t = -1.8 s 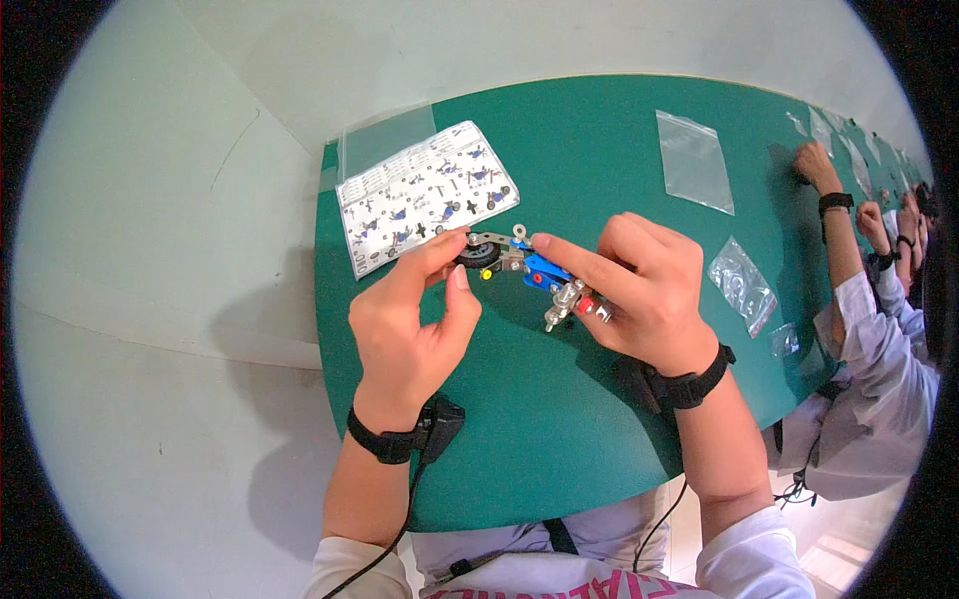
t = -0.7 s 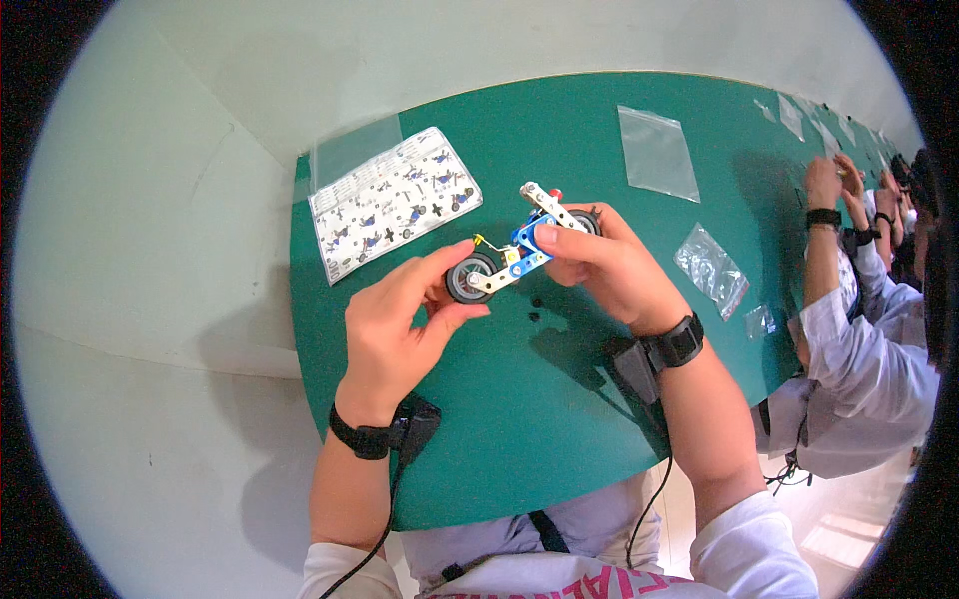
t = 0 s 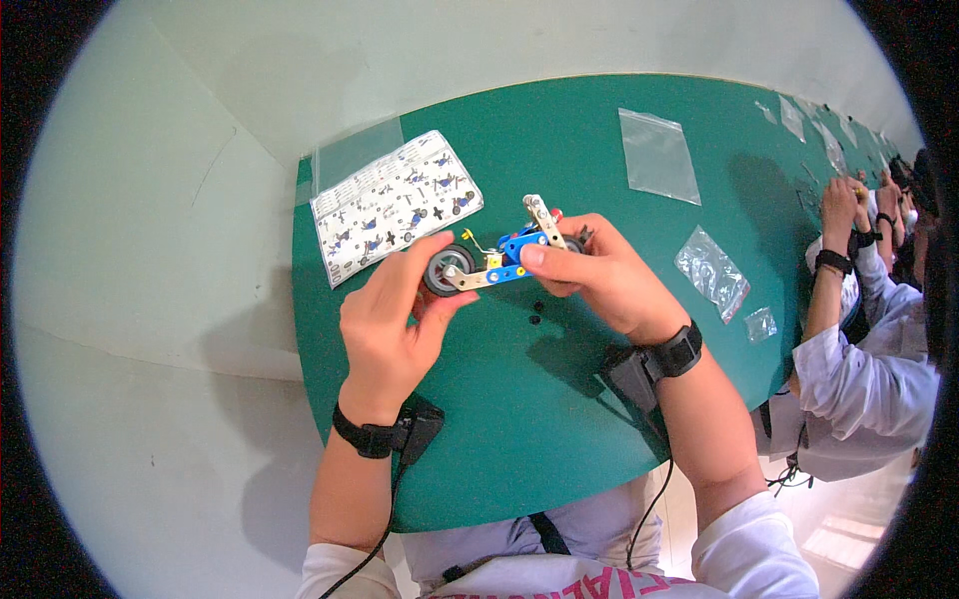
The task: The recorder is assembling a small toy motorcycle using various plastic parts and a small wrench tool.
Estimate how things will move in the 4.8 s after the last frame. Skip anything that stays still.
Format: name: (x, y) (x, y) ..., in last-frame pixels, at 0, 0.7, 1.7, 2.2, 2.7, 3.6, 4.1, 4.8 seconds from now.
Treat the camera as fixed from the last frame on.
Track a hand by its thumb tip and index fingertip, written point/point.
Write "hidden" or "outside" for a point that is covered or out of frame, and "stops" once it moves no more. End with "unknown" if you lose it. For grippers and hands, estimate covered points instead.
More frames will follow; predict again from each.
toy motorcycle: (509, 258) (505, 265) (498, 268) (503, 265) (501, 265) (495, 275) (495, 289) (496, 284)
left hand: (467, 287)/(447, 232) (473, 299)/(447, 242) (467, 295)/(426, 242) (478, 306)/(440, 247) (486, 306)/(439, 235) (473, 303)/(433, 254) (478, 319)/(428, 277) (476, 316)/(439, 271)
right hand: (525, 248)/(537, 273) (517, 262)/(521, 279) (510, 263)/(514, 284) (520, 260)/(522, 284) (518, 255)/(518, 278) (498, 277)/(511, 297) (503, 300)/(494, 282) (506, 300)/(500, 286)

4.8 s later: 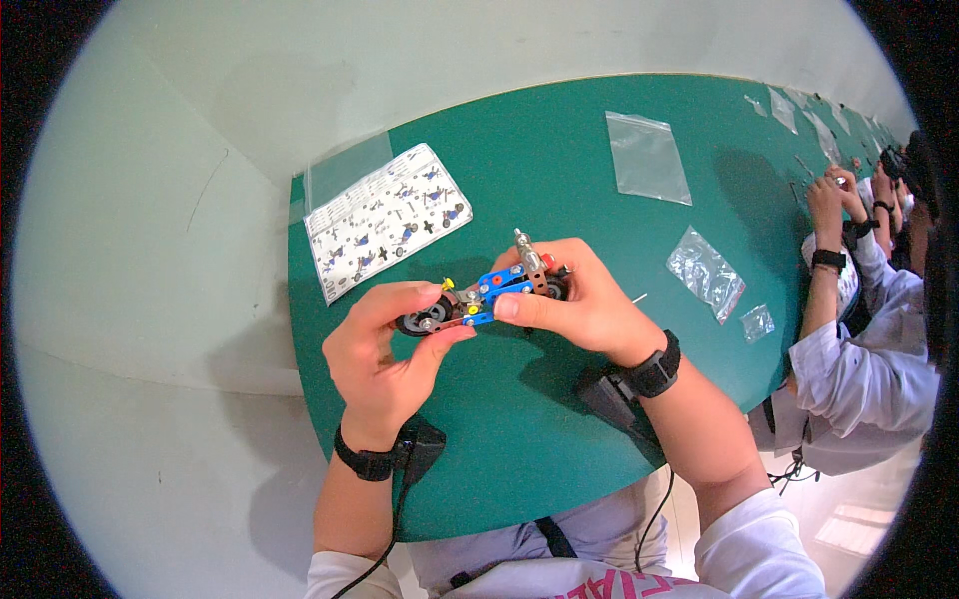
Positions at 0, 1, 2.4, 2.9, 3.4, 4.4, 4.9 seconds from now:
toy motorcycle: (482, 298) (476, 292) (455, 296) (464, 308) (462, 308) (471, 309) (478, 304)
small metal wrench: hidden hidden (578, 284) (584, 287) (579, 285) (590, 309) (590, 306)
left hand: (465, 329)/(425, 288) (457, 308)/(452, 289) (458, 302)/(457, 272) (446, 307)/(465, 275) (438, 312)/(464, 276) (456, 316)/(451, 287) (466, 317)/(458, 286)
right hand: (492, 313)/(488, 299) (482, 318)/(484, 263) (495, 310)/(478, 280) (496, 314)/(485, 287) (495, 315)/(485, 290) (501, 322)/(484, 292) (507, 312)/(491, 286)

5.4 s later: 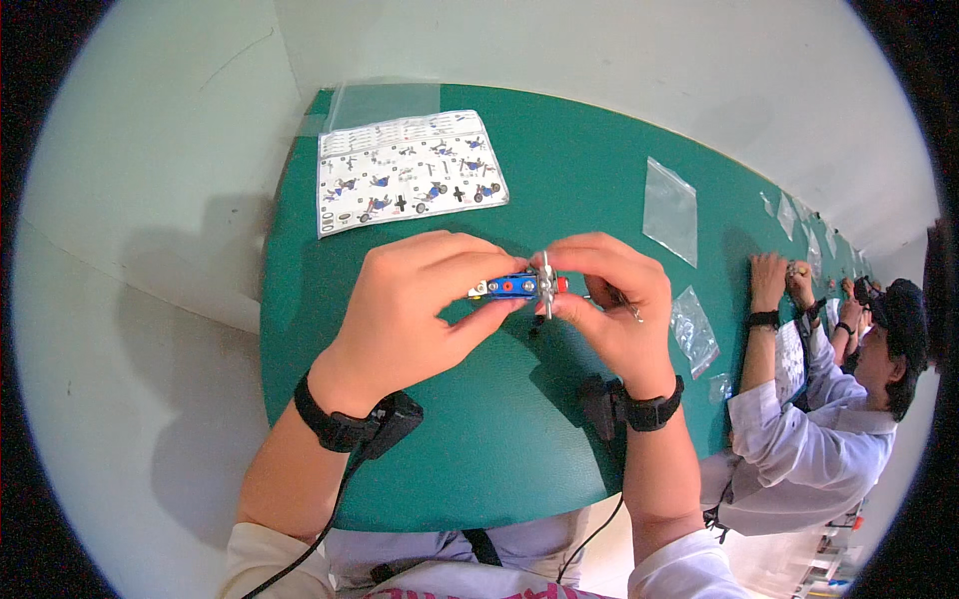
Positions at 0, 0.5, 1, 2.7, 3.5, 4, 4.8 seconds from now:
toy motorcycle: (514, 286) (496, 262) (504, 270) (510, 312) (535, 325) (541, 329) (554, 335)
small metal wrench: (634, 311) (611, 306) (622, 303) (610, 349) (623, 350) (626, 347) (653, 352)
left hand: (509, 302)/(515, 271) (501, 269)/(495, 251) (502, 284)/(497, 254) (501, 320)/(521, 278) (507, 337)/(519, 300) (510, 337)/(524, 297) (519, 340)/(524, 305)
right hand: (540, 305)/(546, 264) (536, 288)/(541, 245) (551, 277)/(539, 254) (535, 315)/(540, 280) (549, 315)/(545, 294) (551, 341)/(554, 300) (567, 341)/(575, 314)

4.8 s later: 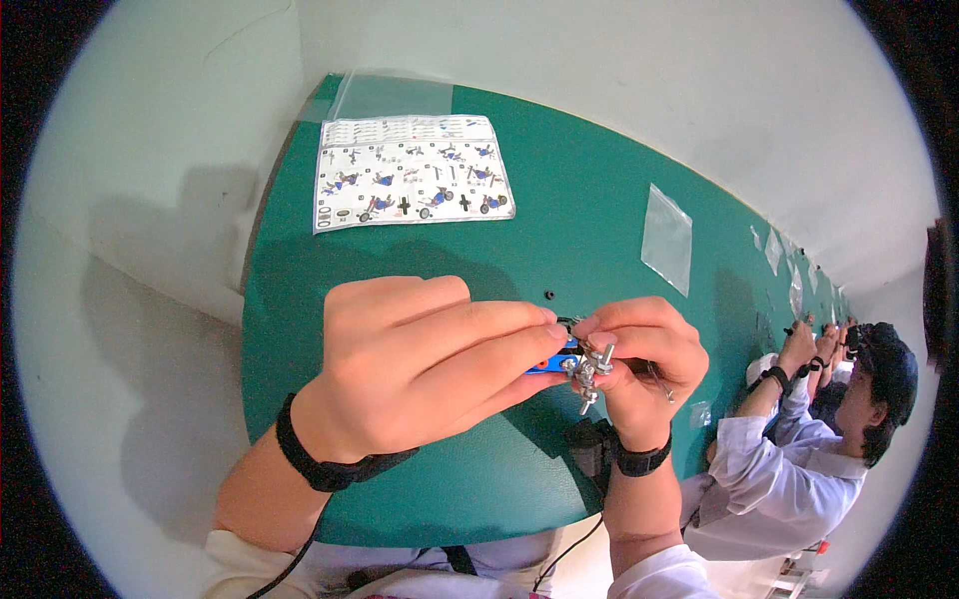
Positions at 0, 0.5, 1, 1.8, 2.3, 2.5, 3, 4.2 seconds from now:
toy motorcycle: (566, 364) (577, 371) (574, 368) (501, 288) (487, 289) (484, 287) (477, 278) (476, 280)
small metal wrench: (661, 386) (656, 389) (649, 397) (601, 353) (598, 326) (595, 320) (584, 318) (578, 313)
left hand: (529, 366)/(545, 334) (532, 381)/(546, 349) (532, 375)/(544, 340) (506, 314)/(498, 273) (484, 302)/(473, 264) (478, 302)/(469, 262) (473, 287)/(465, 251) (469, 292)/(462, 258)
right hand: (576, 370)/(588, 344) (598, 374)/(591, 348) (586, 380)/(595, 354) (538, 335)/(546, 280) (545, 314)/(526, 281) (541, 313)/(523, 280) (528, 305)/(516, 272) (523, 296)/(509, 276)

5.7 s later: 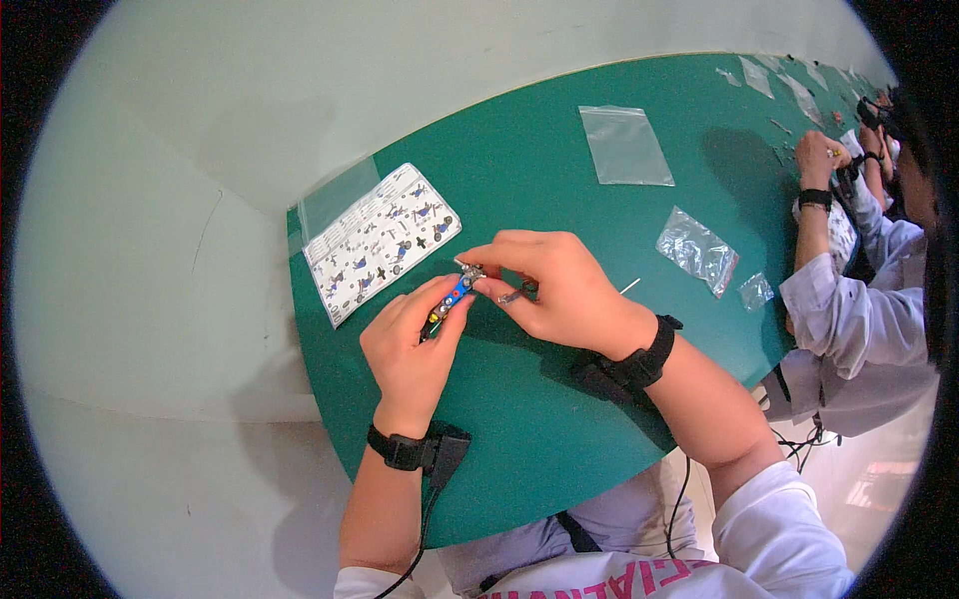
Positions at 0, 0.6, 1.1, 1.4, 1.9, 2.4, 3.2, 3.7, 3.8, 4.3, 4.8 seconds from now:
toy motorcycle: (454, 297) (460, 292) (456, 297) (457, 294) (480, 294) (483, 308) (485, 310) (486, 309) (489, 330) (485, 310) (473, 288)
small metal wrench: (512, 295) (508, 301) (492, 298) (493, 298) (505, 269) (507, 265) (517, 264) (512, 286) (514, 282) (518, 256) hidden
left hand: (464, 299)/(451, 279) (464, 297)/(453, 276) (454, 306)/(452, 276) (457, 302)/(456, 272) (480, 302)/(469, 271) (452, 289)/(449, 280) (458, 290)/(453, 286) (463, 298)/(479, 253) (456, 298)/(474, 262) (456, 305)/(463, 291) (437, 295)/(446, 273)
right hand: (487, 282)/(470, 259) (495, 288)/(471, 256) (481, 288)/(474, 259) (482, 283)/(476, 257) (491, 269)/(481, 253) (486, 275)/(497, 272) (488, 279)/(497, 275) (485, 331)/(503, 293) (479, 327)/(494, 291) (478, 308)/(469, 240) (482, 298)/(477, 275)

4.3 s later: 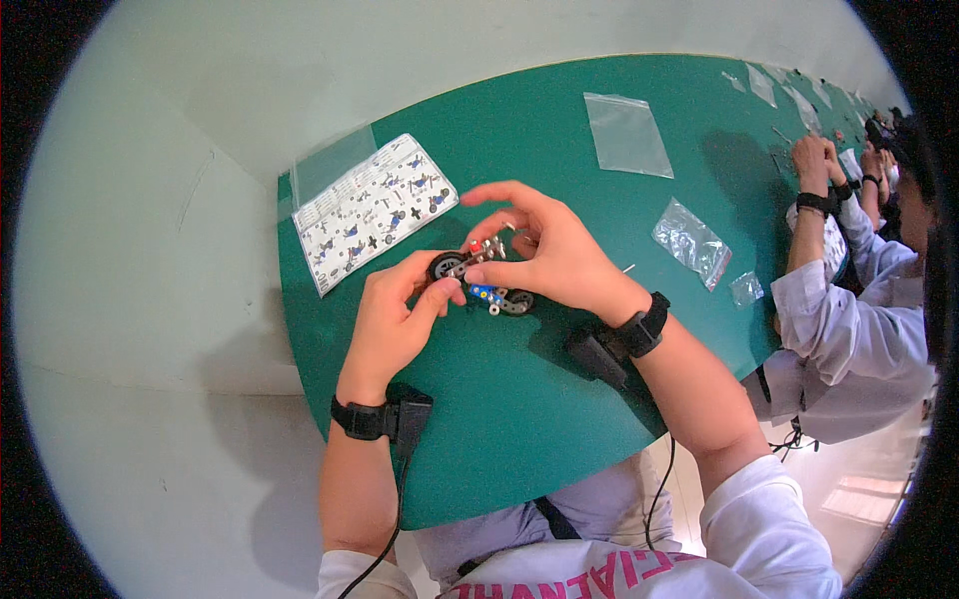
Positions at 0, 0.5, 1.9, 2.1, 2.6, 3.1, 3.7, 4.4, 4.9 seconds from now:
toy motorcycle: (479, 285) (470, 261) (462, 273) (462, 267) (466, 268) (462, 276) (458, 283) (464, 287) (466, 287)
left hand: (450, 278)/(458, 264) (432, 265)/(442, 244) (417, 274)/(423, 254) (422, 275)/(424, 255) (422, 276)/(428, 251) (431, 278)/(427, 251) (429, 285)/(424, 258) (433, 294)/(430, 263) (433, 299)/(431, 264)
right hand: (475, 281)/(469, 213) (479, 271)/(475, 248) (473, 300)/(472, 270) (469, 291)/(473, 270) (471, 293)/(471, 271) (473, 296)/(471, 272) (480, 296)/(470, 273) (479, 300)/(484, 278) (479, 303)/(469, 279)

